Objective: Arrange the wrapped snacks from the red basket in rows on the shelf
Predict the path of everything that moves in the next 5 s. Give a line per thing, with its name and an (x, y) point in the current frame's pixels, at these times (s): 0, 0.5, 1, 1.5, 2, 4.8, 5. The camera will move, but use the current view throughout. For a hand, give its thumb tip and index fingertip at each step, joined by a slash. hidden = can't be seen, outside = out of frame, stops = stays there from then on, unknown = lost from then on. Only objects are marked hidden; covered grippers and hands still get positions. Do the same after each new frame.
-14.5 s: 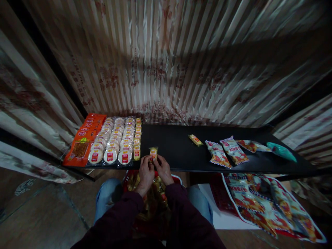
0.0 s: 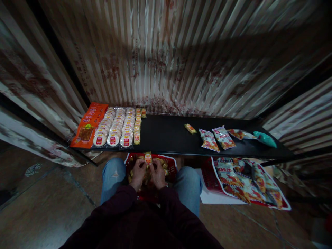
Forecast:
small yellow wrapped snack with red label: (148, 158) (149, 147) (150, 139) (150, 133) (149, 127) (145, 116) (144, 116)
left hand: (147, 163)/(145, 162) (148, 153)/(147, 150) (149, 146)/(149, 142) (150, 138)/(150, 134) (150, 131)/(150, 128) unknown
right hand: (151, 163)/(152, 160) (152, 152)/(151, 149) (153, 144)/(152, 141) (153, 138)/(152, 135) (152, 132)/(150, 129) (148, 120)/(146, 116) (148, 121)/(146, 117)

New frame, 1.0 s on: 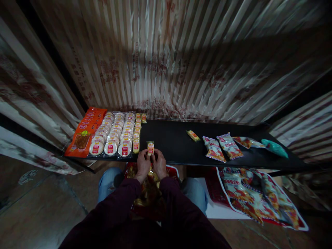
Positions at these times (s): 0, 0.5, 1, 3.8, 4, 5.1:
small yellow wrapped snack with red label: (150, 148) (150, 141) (149, 133) (145, 121) stops
left hand: (149, 156)/(149, 151) (150, 147)/(150, 142) (150, 139)/(150, 135) unknown
right hand: (153, 154)/(152, 150) (153, 147)/(152, 143) (152, 140)/(150, 136) (148, 126)/(145, 122) (148, 127)/(146, 123) (150, 157)/(146, 151)

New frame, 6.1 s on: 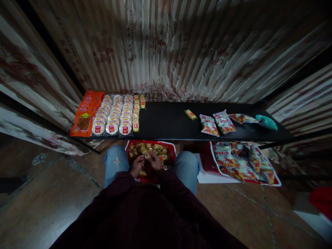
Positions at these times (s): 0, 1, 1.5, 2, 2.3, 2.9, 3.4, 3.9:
small yellow wrapped snack with red label: (147, 157) (143, 158) (144, 158) (145, 155) (146, 152) stops

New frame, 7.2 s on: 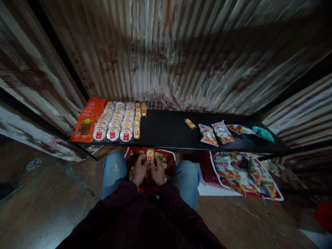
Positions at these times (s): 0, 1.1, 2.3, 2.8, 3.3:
small yellow wrapped snack with red label: (150, 156) (150, 130) (146, 116) stops
left hand: (147, 161)/(147, 157) (147, 137)/(149, 133) (150, 123)/(150, 118) unknown
right hand: (152, 162)/(152, 156) (152, 137)/(152, 130) (148, 122)/(148, 117) stops

